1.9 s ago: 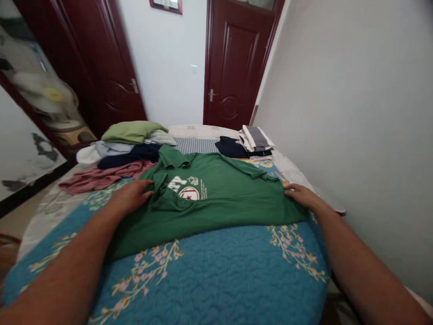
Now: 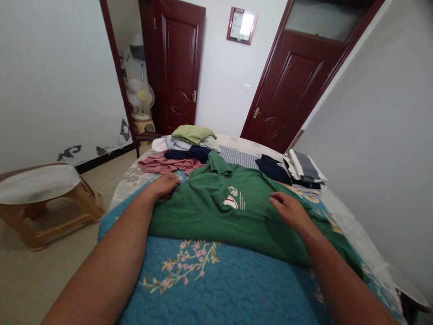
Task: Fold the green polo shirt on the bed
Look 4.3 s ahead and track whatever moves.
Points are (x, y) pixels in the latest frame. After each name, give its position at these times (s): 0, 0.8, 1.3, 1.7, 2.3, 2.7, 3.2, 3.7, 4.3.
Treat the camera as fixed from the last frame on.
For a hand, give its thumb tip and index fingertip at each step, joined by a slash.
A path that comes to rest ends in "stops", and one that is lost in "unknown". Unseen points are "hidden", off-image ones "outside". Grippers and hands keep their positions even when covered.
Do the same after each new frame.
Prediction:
green polo shirt: (244, 212) (237, 214) (236, 217) (237, 216) (240, 213) (239, 212) (239, 211) (242, 212) (242, 213)
left hand: (182, 182)/(181, 186) (181, 192)/(179, 194) (161, 211)/(162, 208) (166, 208)/(157, 214) (167, 208)/(165, 208) (187, 192)/(187, 188) (189, 182)/(189, 188) stops
right hand: (271, 199)/(269, 197) (227, 210)/(219, 210) (226, 211)/(221, 202) (226, 180)/(226, 179) (220, 178)/(220, 182) (222, 176)/(221, 176) (228, 167)/(226, 170) (230, 182)/(227, 181) (229, 191)/(232, 196)

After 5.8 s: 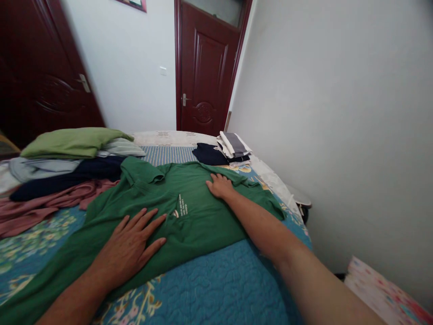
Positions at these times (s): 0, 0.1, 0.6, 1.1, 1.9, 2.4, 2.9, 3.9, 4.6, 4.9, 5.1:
green polo shirt: (189, 212) (190, 212) (188, 214) (185, 220) (183, 220) (182, 218) (190, 215) (187, 217) (185, 216) (185, 216) (186, 213)
left hand: (163, 239)/(167, 217) (163, 239)/(167, 217) (165, 239)/(163, 212) (167, 241)/(162, 214) (166, 243)/(162, 215) (112, 207)/(116, 197) (111, 197)/(113, 197) (90, 197)/(85, 203) (79, 195)/(73, 203) (105, 193)/(104, 186) (132, 204)/(132, 188)
right hand: (207, 182)/(212, 176) (221, 176)/(225, 172) (220, 184)/(222, 176) (166, 195)/(162, 193) (159, 168)/(164, 155) (170, 215)/(168, 198) (172, 220)/(168, 208) (173, 220)/(169, 208) (172, 220)/(169, 207) (171, 219)/(170, 203) (171, 218)/(172, 200)

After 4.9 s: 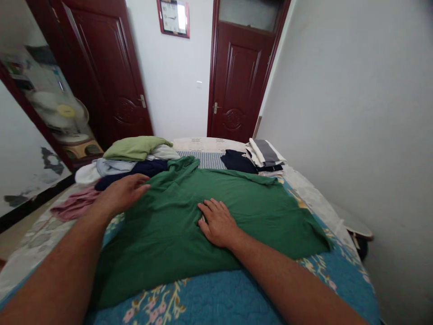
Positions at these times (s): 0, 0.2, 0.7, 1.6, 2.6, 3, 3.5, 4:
left hand: (150, 190)/(149, 184) (169, 202)/(169, 188) (177, 202)/(179, 194) (205, 218)/(207, 205) stops
right hand: (199, 222)/(199, 205) (199, 221)/(201, 203) (214, 206)/(217, 193) (267, 183)/(268, 182) (271, 179)/(275, 175) (268, 179)/(273, 176) (272, 181)/(274, 177) (270, 181)/(271, 179)

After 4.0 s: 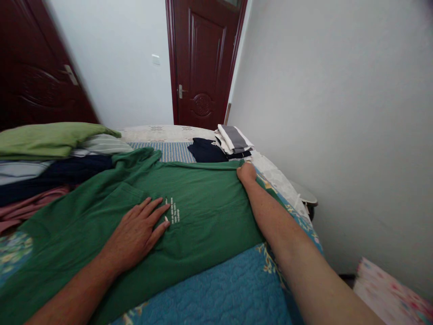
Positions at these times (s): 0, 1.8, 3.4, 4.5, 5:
green polo shirt: (181, 217) (176, 223) (177, 239) (177, 229) (178, 244)
left hand: (168, 223)/(171, 206) (114, 146)/(114, 139) (35, 223)/(47, 179) unknown
right hand: (240, 169)/(241, 167) (251, 158)/(252, 156) unknown

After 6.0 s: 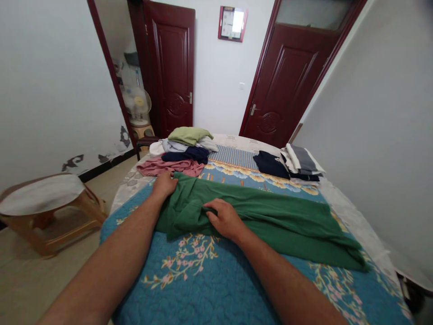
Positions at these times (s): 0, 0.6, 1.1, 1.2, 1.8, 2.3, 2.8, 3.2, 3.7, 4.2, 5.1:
left hand: (177, 180)/(176, 177) (193, 186)/(194, 193) (186, 196)/(183, 199) (186, 193)/(182, 197) (188, 180)/(189, 173) (186, 194)/(192, 180) (189, 181)/(192, 169) (190, 184)/(196, 172) (188, 184)/(195, 173) (186, 179)/(188, 170) (184, 171)/(185, 169)
right hand: (209, 213)/(202, 208) (227, 197)/(225, 191) (224, 192)/(221, 189) (223, 191)/(219, 190) (231, 176)/(230, 176) (227, 189)/(226, 186) (227, 183)/(229, 179) (231, 186)/(233, 179) (232, 193)/(226, 183) (240, 192)/(236, 191) (238, 190)/(236, 189)

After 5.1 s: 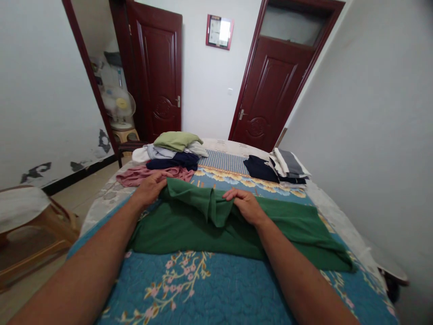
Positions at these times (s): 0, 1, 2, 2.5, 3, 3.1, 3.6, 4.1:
left hand: (172, 180)/(173, 178) (182, 173)/(178, 159) (201, 224)/(195, 238) (206, 204)/(207, 190) unknown
right hand: (231, 199)/(228, 198) (233, 186)/(231, 185) (235, 189)/(232, 188) (235, 189)/(232, 188) (231, 200)/(229, 199) (232, 198)/(229, 197) (237, 176)/(235, 179) (232, 206)/(230, 204)

